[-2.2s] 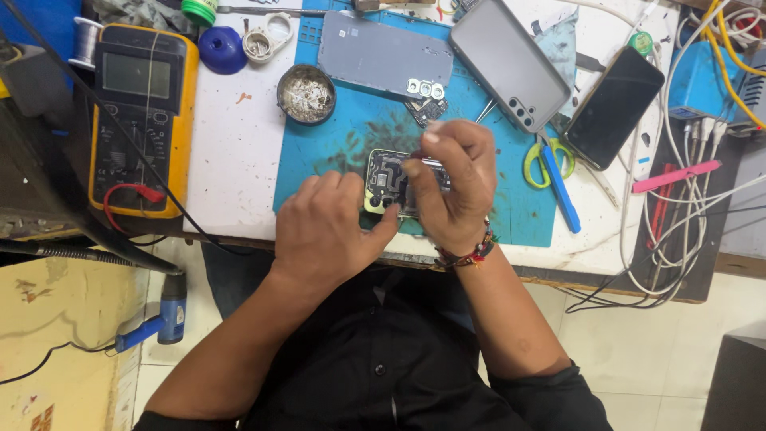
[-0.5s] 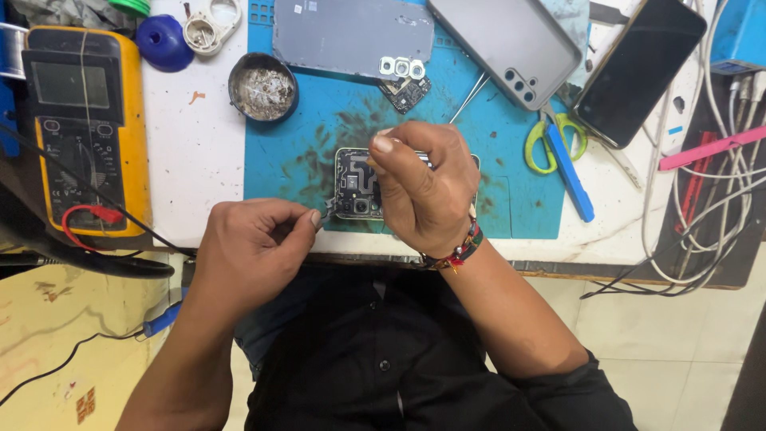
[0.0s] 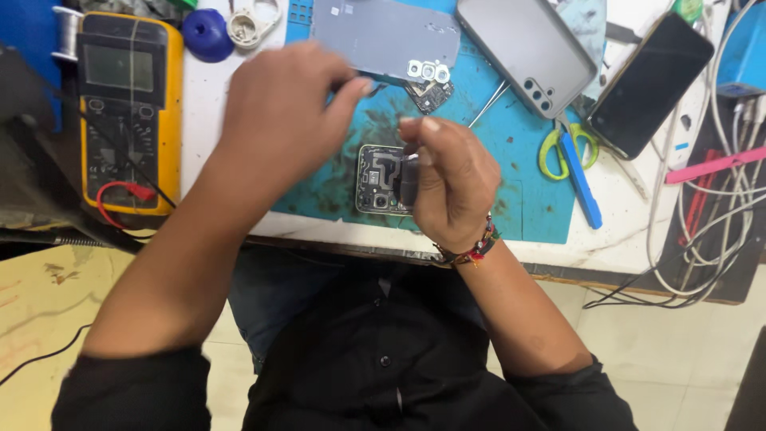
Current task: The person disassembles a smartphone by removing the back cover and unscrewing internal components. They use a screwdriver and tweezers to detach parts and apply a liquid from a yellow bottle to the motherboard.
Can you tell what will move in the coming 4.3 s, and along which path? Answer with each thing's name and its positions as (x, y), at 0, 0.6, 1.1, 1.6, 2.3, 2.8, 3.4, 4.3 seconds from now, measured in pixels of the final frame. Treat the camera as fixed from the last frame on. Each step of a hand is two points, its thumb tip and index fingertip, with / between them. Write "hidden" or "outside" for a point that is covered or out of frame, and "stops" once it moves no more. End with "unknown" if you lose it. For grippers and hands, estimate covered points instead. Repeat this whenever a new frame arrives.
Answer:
opened smartphone: (405, 181) (405, 181) (413, 179) (414, 175) (409, 173) (426, 173) stops
red screwdriver: (410, 152) (404, 140) (410, 130) (430, 124) (400, 145) (368, 161) (380, 139) (376, 148)
small grey flex cable: (375, 89) (374, 63) stops
left hand: (370, 83)/(352, 79) (379, 192)/(352, 103) (384, 221)/(358, 121) (390, 219)/(358, 119) (389, 217)/(356, 107) (387, 210)/(356, 105) (393, 214)/(357, 105) (389, 217)/(353, 106)
right hand: (423, 145)/(422, 125) (417, 129)/(413, 102) (428, 128)/(424, 93) (450, 116)/(478, 76) (413, 143)/(437, 111) (358, 168)/(363, 158) (389, 142)/(390, 107) (397, 137)/(389, 104)

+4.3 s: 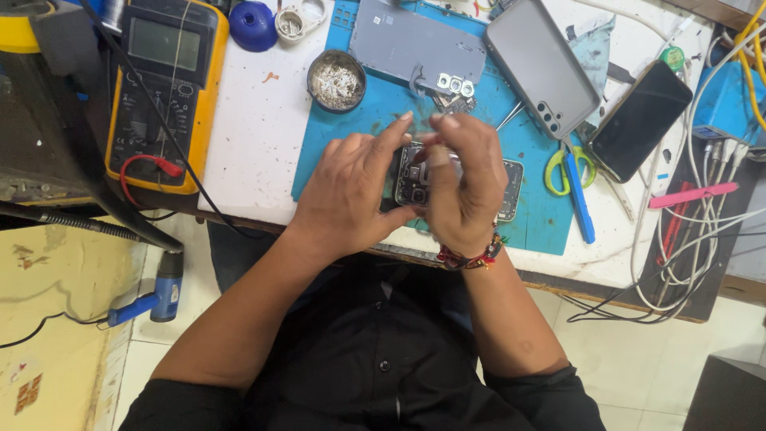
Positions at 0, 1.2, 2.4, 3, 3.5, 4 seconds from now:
red screwdriver: (423, 154) (483, 196) (464, 198) (465, 198) (454, 206) (450, 202)
left hand: (418, 221)/(404, 114) (397, 163)/(401, 148) (396, 209)/(390, 201) (405, 199)/(384, 199) (405, 200)/(391, 199) (381, 189)/(371, 194)
right hand: (441, 146)/(444, 115) (489, 200)/(537, 179) (470, 205)/(494, 190) (480, 208)/(492, 186) (444, 207)/(470, 199) (447, 205)/(469, 197)

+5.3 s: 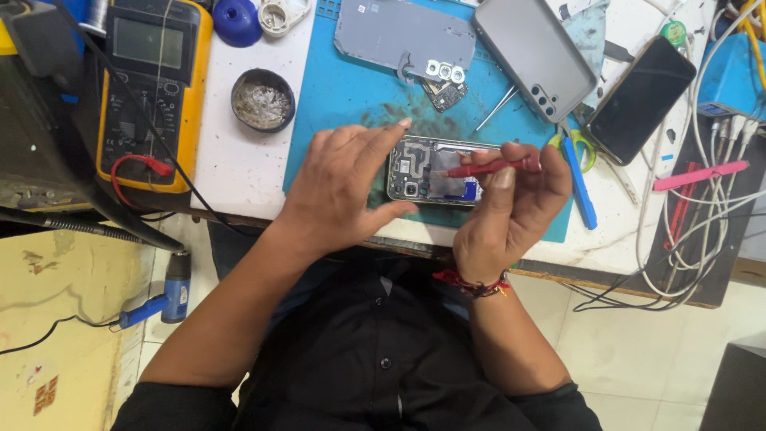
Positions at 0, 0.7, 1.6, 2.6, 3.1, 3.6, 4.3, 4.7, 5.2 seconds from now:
red screwdriver: (481, 169) (456, 164) (448, 157) (477, 148) (468, 180) (481, 178) (484, 179) (484, 159) (488, 131)
left hand: (411, 212)/(403, 126) (418, 212)/(402, 115) (357, 127)/(338, 77) (417, 182)/(412, 148) (416, 213)/(415, 109) (419, 210)/(418, 110) (420, 207)/(429, 135) (422, 213)/(427, 123) (424, 213)/(425, 129)
right hand: (502, 175)/(540, 152) (475, 170)/(503, 148) (470, 164)/(474, 138) (496, 157)/(540, 130) (428, 186)/(468, 155) (443, 175)/(457, 161) (440, 176)/(451, 162) (437, 182)/(437, 159) (448, 146)/(455, 164)

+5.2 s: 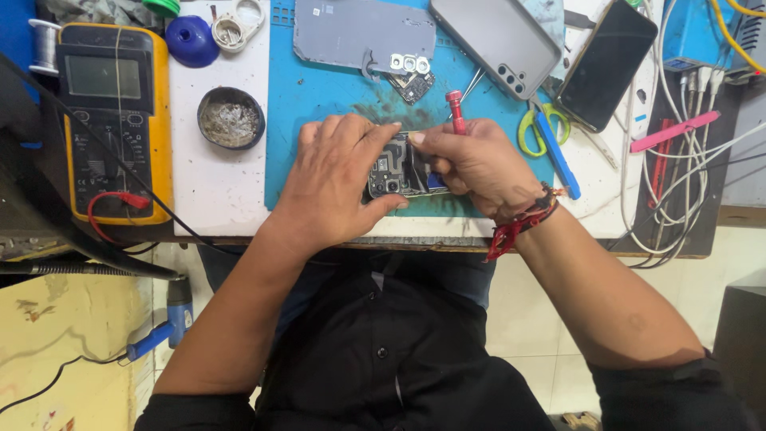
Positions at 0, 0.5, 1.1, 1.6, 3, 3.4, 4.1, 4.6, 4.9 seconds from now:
red screwdriver: (457, 116) (441, 120) (432, 123) (447, 139) (450, 265) (469, 262) (454, 122) (431, 217) (445, 207)
black motherboard cover with foil flap: (397, 165) (398, 166) (396, 164) (400, 173) (413, 217) (424, 217) (428, 62) (432, 86) (432, 86)
left hand: (404, 206)/(393, 122) (404, 205)/(396, 130) (403, 205)/(388, 105) (403, 206)/(390, 108) (389, 206)/(390, 120) (392, 207)/(388, 121) (399, 205)/(380, 111) (404, 209)/(382, 138) (399, 195)/(343, 97)
right hand: (420, 136)/(429, 153) (416, 142)/(419, 151) (408, 143)/(408, 155) (418, 158)/(419, 162) (434, 224)/(433, 222) (455, 227)/(454, 223) (449, 103)/(473, 51) (426, 220)/(412, 170) (438, 176)/(429, 140)

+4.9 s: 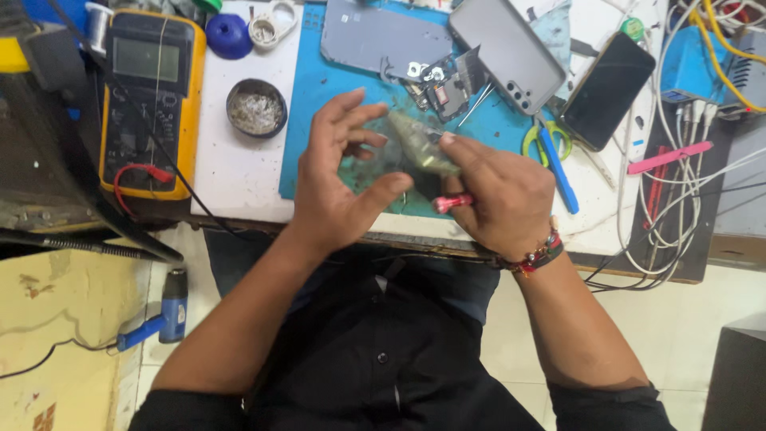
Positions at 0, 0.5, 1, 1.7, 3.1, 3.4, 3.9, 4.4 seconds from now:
opened smartphone: (429, 150) (380, 181) (375, 212) (405, 257) (416, 287) (416, 286) (412, 275) (413, 256)
red screwdriver: (454, 202) (425, 215) (423, 304) (493, 254) (511, 253) (508, 250) (513, 242) (448, 286)
left hand: (412, 185)/(364, 94) (366, 194)/(403, 176) (381, 219)/(405, 188) (420, 296)/(433, 270) (435, 311)/(453, 288) (435, 309)/(452, 283) (431, 304)/(445, 284) (427, 289)/(432, 278)
right hand: (448, 173)/(442, 138) (417, 186)/(417, 137) (410, 257)/(401, 250) (433, 245)/(460, 195) (463, 250)/(468, 220) (463, 246)/(465, 220) (461, 245)/(477, 219) (416, 273)/(429, 257)

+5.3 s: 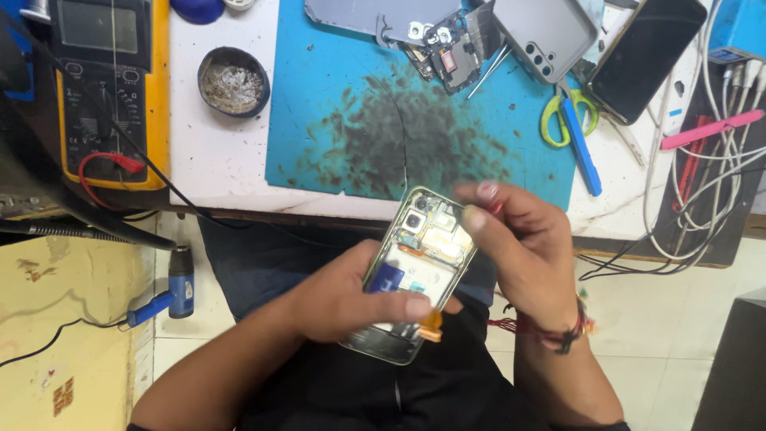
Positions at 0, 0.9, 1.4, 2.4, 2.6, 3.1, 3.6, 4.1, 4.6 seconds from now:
opened smartphone: (413, 275) (402, 163) (388, 164) (391, 169) (390, 168) (403, 145) (404, 148) stops
red screwdriver: (492, 199) (509, 178) (470, 214) (490, 236) (488, 236) (490, 119) (503, 115) stops
slim metal blade tool: (628, 141) (628, 141) (628, 141) (628, 141) (628, 141) (628, 141) (660, 120) (656, 158) (511, 165)
left hand: (424, 305)/(452, 280) (410, 198)/(368, 108) (384, 212)/(361, 130) (389, 194)/(364, 152) (387, 200)/(364, 155) (394, 190)/(375, 109) (393, 191)/(379, 106) (395, 195)/(382, 115) (386, 187)/(385, 112)
right hand: (472, 216)/(464, 193) (484, 172)/(474, 158) (446, 201)/(459, 172) (446, 203)/(463, 184) (444, 200)/(460, 181) (486, 133)/(508, 99) (665, 128)/(685, 118) (696, 190)/(705, 189) (520, 202)/(535, 176)

